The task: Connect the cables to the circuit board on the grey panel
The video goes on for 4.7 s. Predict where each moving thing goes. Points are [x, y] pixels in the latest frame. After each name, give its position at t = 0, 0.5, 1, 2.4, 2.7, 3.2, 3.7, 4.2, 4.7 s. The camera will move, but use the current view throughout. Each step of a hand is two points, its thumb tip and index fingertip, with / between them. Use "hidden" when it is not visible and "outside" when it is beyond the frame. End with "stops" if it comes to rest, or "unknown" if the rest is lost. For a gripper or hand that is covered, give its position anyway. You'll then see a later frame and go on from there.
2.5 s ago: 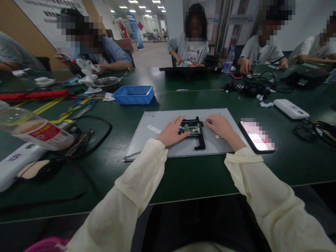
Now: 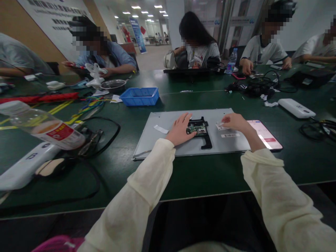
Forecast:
long white tape strip: [161, 130] [161, 130] [161, 130] [164, 128] [166, 128] [171, 134] [171, 134] [172, 135] [174, 136]
white tape strip: [220, 125] [218, 124] [212, 129] [211, 130] stops
left hand: [196, 133]/[193, 115] [195, 131]/[199, 119] [206, 139]/[211, 130] [162, 126]/[163, 124] [166, 125]/[167, 123] [170, 131]/[170, 129] [170, 130]/[170, 129] [168, 132]/[170, 128] [169, 135]/[172, 135]
right hand: [224, 125]/[222, 122] [222, 123]/[220, 122] [212, 130]/[212, 128] [210, 122]/[208, 124] [206, 124]/[205, 126] [200, 127]/[196, 126] [179, 156]/[174, 145] stops

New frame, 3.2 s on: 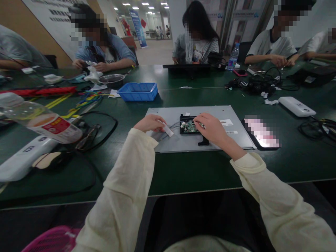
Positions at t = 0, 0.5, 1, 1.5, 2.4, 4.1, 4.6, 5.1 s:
left hand: [167, 127]/[167, 126] [167, 127]/[167, 126] [166, 129]/[167, 124] [166, 131]/[169, 131] [166, 140]/[169, 131] [163, 137]/[164, 126] [165, 138]/[167, 127] [163, 136]/[165, 126]
right hand: [197, 123]/[193, 123] [175, 153]/[170, 142] [175, 154]/[170, 143] stops

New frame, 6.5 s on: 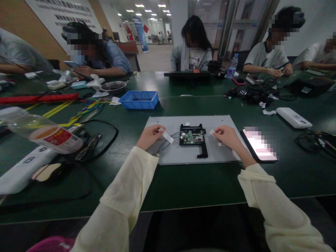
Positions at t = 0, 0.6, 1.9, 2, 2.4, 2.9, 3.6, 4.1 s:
long white tape strip: [167, 137] [161, 132] stops
white tape strip: [214, 134] [234, 145] stops
small white tape piece: [187, 124] [187, 124] [193, 124] [195, 123] [200, 124] [204, 126] [205, 122] [201, 124]
left hand: [164, 131]/[165, 130] [168, 130]/[167, 123] [186, 146]/[187, 135] stops
right hand: [213, 134]/[215, 135] [200, 143]/[199, 131] [192, 125]/[192, 125] [195, 122]/[194, 125] [200, 126]/[198, 122] [204, 127]/[201, 124] [207, 124]/[202, 121] [201, 125]/[197, 125]

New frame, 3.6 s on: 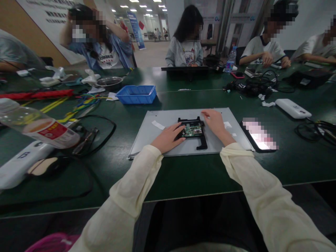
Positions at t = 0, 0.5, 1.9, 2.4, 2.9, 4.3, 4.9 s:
white tape strip: [234, 135] [234, 135] [234, 135] [234, 135] [216, 126] [209, 130] [207, 130]
small white tape piece: [203, 113] [199, 116] [195, 118] stops
left hand: [185, 139]/[186, 127] [185, 139]/[186, 127] [185, 139]/[186, 127] [185, 138]/[186, 127] [185, 139]/[186, 127] [185, 138]/[186, 125] [201, 136]/[206, 130]
right hand: [205, 116]/[200, 113] [199, 117]/[195, 117] [195, 120]/[192, 120] [196, 117]/[194, 119] [218, 123]/[218, 120] [212, 128]/[210, 127] [209, 130]/[207, 129]

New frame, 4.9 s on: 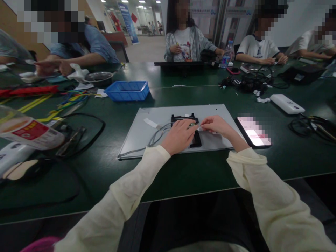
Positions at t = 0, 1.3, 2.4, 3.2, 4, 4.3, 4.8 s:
long white tape strip: [151, 122] [152, 124] [156, 134] stops
left hand: [194, 134]/[200, 128] [147, 121]/[144, 114] [154, 126]/[154, 120] [154, 129]/[155, 129] [162, 138]/[159, 132] [160, 136]/[159, 131] [157, 133]/[156, 132]
right hand: [202, 128]/[201, 127] [198, 122]/[195, 123] [174, 149]/[165, 136] [166, 160]/[161, 149] [166, 160]/[161, 149] [159, 156]/[160, 147] [160, 156]/[159, 148]

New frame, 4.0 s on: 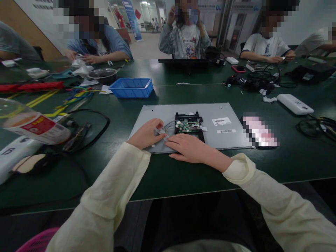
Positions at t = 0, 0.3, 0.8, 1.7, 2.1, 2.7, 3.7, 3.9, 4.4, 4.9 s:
white tape strip: [204, 129] [204, 129] [204, 129] [204, 129] [204, 129] [204, 129] [204, 129] [204, 129] [204, 128] [216, 122]
left hand: [166, 135]/[163, 129] [164, 134]/[163, 129] [161, 130]/[160, 129] [162, 130]/[165, 126] [165, 131]/[166, 128] [163, 130]/[162, 128] [159, 124]/[159, 124] [156, 122]/[157, 121] [159, 125]/[161, 125] [168, 134]/[168, 129]
right hand: [171, 157]/[166, 146] [163, 154]/[165, 144] [164, 153]/[164, 145] [165, 153]/[163, 145] [165, 153]/[163, 144] [166, 155]/[163, 145] [179, 135]/[173, 131] [195, 123]/[190, 122] [205, 130]/[202, 128] [217, 119]/[217, 117]

